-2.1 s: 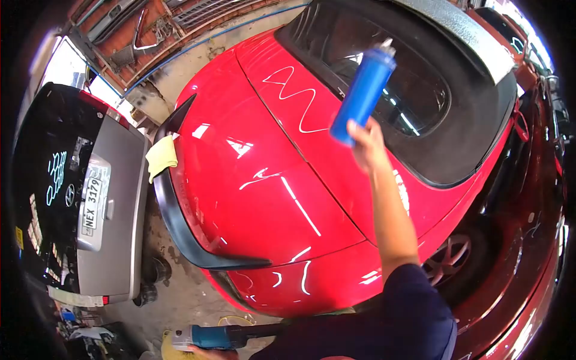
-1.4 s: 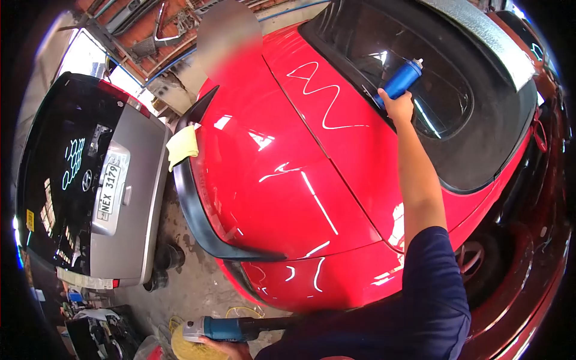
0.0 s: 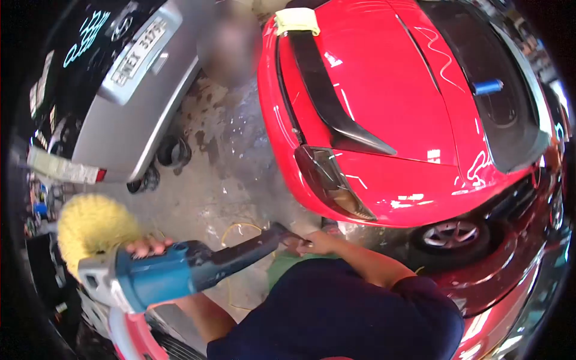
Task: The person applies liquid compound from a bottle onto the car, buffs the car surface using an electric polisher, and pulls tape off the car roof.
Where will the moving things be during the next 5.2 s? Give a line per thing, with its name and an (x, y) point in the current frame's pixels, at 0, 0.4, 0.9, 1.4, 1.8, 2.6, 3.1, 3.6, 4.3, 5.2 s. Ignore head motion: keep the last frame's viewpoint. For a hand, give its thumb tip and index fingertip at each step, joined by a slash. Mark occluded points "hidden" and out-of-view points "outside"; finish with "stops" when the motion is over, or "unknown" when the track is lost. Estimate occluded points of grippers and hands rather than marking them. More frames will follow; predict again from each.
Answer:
teal electric polisher with yellow pad: (153, 273) (115, 148) outside (379, 26) (375, 14) outside outside (247, 150) (236, 152) (243, 146)
black power cord: (301, 239) hidden hidden hidden (295, 53) (291, 95) (271, 131) (197, 214) (229, 208) (247, 199)
left hand: (140, 320)/(129, 247) (68, 172)/(121, 95) outside (382, 15)/(387, 34) (377, 2)/(387, 24) outside outside (226, 139)/(252, 148) (227, 154)/(236, 147) (231, 132)/(246, 139)
right hand: (298, 253)/(301, 248) (261, 222)/(242, 182) (268, 76)/(289, 62) (309, 43)/(318, 50) (281, 39)/(287, 48) (258, 107)/(258, 113) (236, 204)/(240, 203) (209, 217)/(210, 217) (274, 198)/(271, 198) (261, 194)/(258, 199)

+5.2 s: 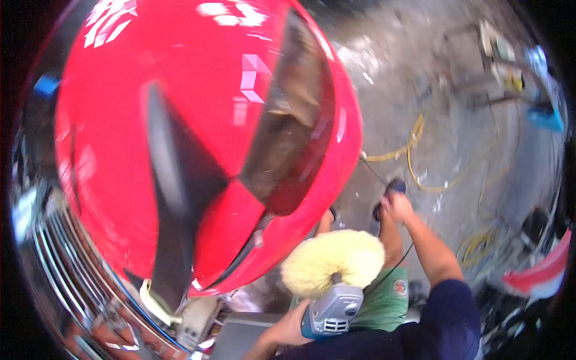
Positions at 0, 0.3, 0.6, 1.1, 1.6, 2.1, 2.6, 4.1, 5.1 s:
teal electric polisher with yellow pad: (333, 304) outside hidden (36, 194) (36, 173) (47, 219) (54, 224) (53, 234) hidden
black power cord: (396, 216) (356, 239) (289, 271) (127, 308) (94, 267) (94, 271) (85, 256) (105, 287) (62, 244)
left hand: (322, 339)/(320, 305) outside unknown
right hand: (380, 200)/(387, 198) outside/(290, 352) outside (45, 222)/(60, 225) (43, 199)/(57, 203) (52, 235)/(63, 234) (64, 242)/(74, 239) (58, 249)/(70, 252) unknown

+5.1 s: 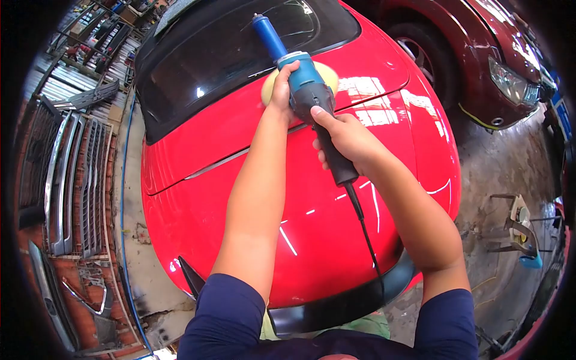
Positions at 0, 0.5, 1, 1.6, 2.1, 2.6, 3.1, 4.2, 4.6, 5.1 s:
teal electric polisher with yellow pad: (306, 85) (311, 77) (256, 104) (326, 79) (318, 71) (280, 90) (324, 90) (346, 125) (345, 135) (287, 159)
black power cord: (371, 247) (374, 243) (351, 253) (389, 237) (403, 207) (383, 229) (401, 236) (389, 249) (374, 262) (335, 285)
left hand: (296, 60)/(311, 66) (305, 56)/(320, 65) (245, 82)/(263, 85) (321, 60)/(334, 67) (306, 48)/(326, 58) (266, 70)/(286, 77) (321, 72)/(330, 77) (345, 105)/(349, 111) (347, 119)/(349, 123) (285, 142)/(295, 145)
right hand: (313, 108)/(318, 133) (320, 103)/(326, 129) (265, 129)/(276, 154) (341, 108)/(343, 131) (333, 83)/(338, 109) (293, 115)/(304, 141) (346, 128)/(345, 147) (364, 174)/(358, 187) (358, 189)/(349, 201) (301, 215)/(301, 223)

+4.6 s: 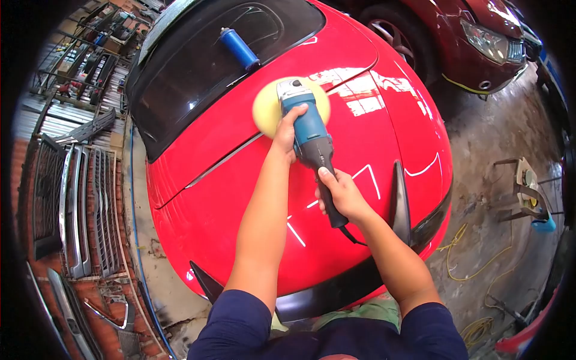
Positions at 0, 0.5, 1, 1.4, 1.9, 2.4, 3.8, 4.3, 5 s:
teal electric polisher with yellow pad: (304, 121) (256, 153) (205, 184) (216, 181) (320, 125) (246, 165) (301, 150) (320, 140) (216, 196)
black power cord: (353, 238) (317, 264) (282, 280) (298, 279) (362, 262) (321, 268) hidden (385, 258) (294, 296)
left hand: (304, 107)/(312, 110) (253, 138)/(265, 139) (199, 174)/(212, 171) (207, 172)/(226, 168) (323, 110)/(327, 111) (231, 158)/(250, 153) (287, 125)/(289, 118) (314, 117)/(323, 121) (205, 177)/(225, 176)
right hand: (322, 168)/(319, 182) (274, 200)/(278, 209) (224, 221)/(234, 228) (236, 222)/(250, 227) (338, 174)/(337, 189) (261, 220)/(276, 225) (311, 198)/(315, 219) (340, 185)/(342, 199) (230, 236)/(246, 244)

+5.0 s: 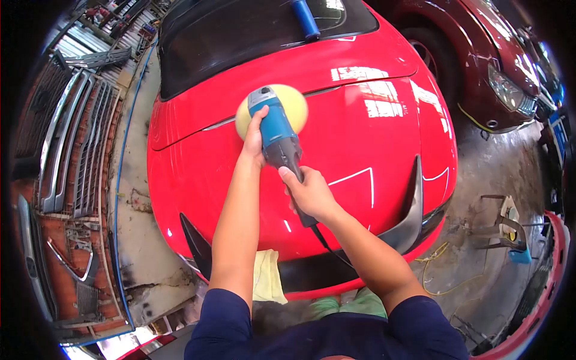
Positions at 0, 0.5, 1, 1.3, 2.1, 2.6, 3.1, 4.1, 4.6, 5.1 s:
teal electric polisher with yellow pad: (273, 126) (346, 98) (377, 112) (365, 104) (333, 102) (346, 97) (371, 52) (368, 50) (363, 76) (236, 196)
black power cord: (331, 250) (391, 242) (424, 258) (399, 237) (378, 217) (402, 213) (429, 171) (417, 158) (396, 244) (376, 292)
left hand: (265, 104)/(281, 113) (342, 84)/(349, 94) (364, 97)/(372, 108) (357, 87)/(362, 100) (321, 90)/(333, 102) (339, 84)/(336, 85) (365, 37)/(375, 45) (371, 39)/(372, 48) (365, 78)/(378, 84) (221, 299)/(246, 125)
right hand: (282, 169)/(290, 185) (361, 140)/(354, 158) (403, 181)/(387, 192) (388, 152)/(373, 172) (347, 145)/(345, 161) (365, 137)/(363, 160) (390, 70)/(391, 92) (384, 74)/(385, 91) (402, 189)/(390, 174) (421, 323)/(416, 325)

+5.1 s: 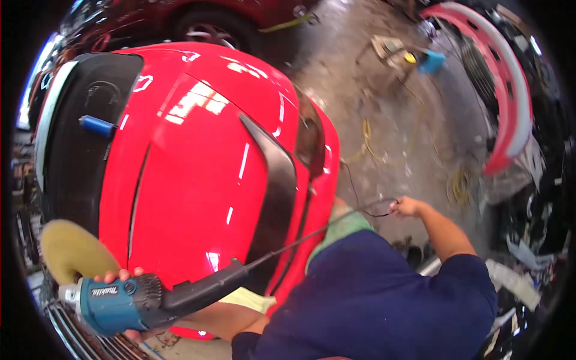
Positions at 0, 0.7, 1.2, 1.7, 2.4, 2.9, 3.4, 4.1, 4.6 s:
teal electric polisher with yellow pad: (112, 301) outside (174, 300) (139, 161) (110, 188) (101, 247) (99, 224) (109, 170) (100, 238)
black power cord: (328, 225) (318, 248) (288, 226) (243, 191) (178, 204) (177, 245) (185, 236) (197, 199) (173, 240)
left hand: (134, 335)/(99, 277) outside/(136, 358) (183, 327)/(177, 273) (134, 163)/(154, 151) (103, 183)/(115, 174) (95, 248)/(101, 239) (95, 225)/(102, 213) (103, 163)/(116, 151) (94, 234)/(102, 223)
right hand: (392, 206)/(391, 210) (396, 190)/(393, 184) (261, 323)/(257, 310) (161, 169)/(175, 182) (123, 194)/(136, 202) (105, 256)/(119, 258) (105, 232)/(121, 235) (120, 174)/(134, 185) (111, 240)/(124, 246)

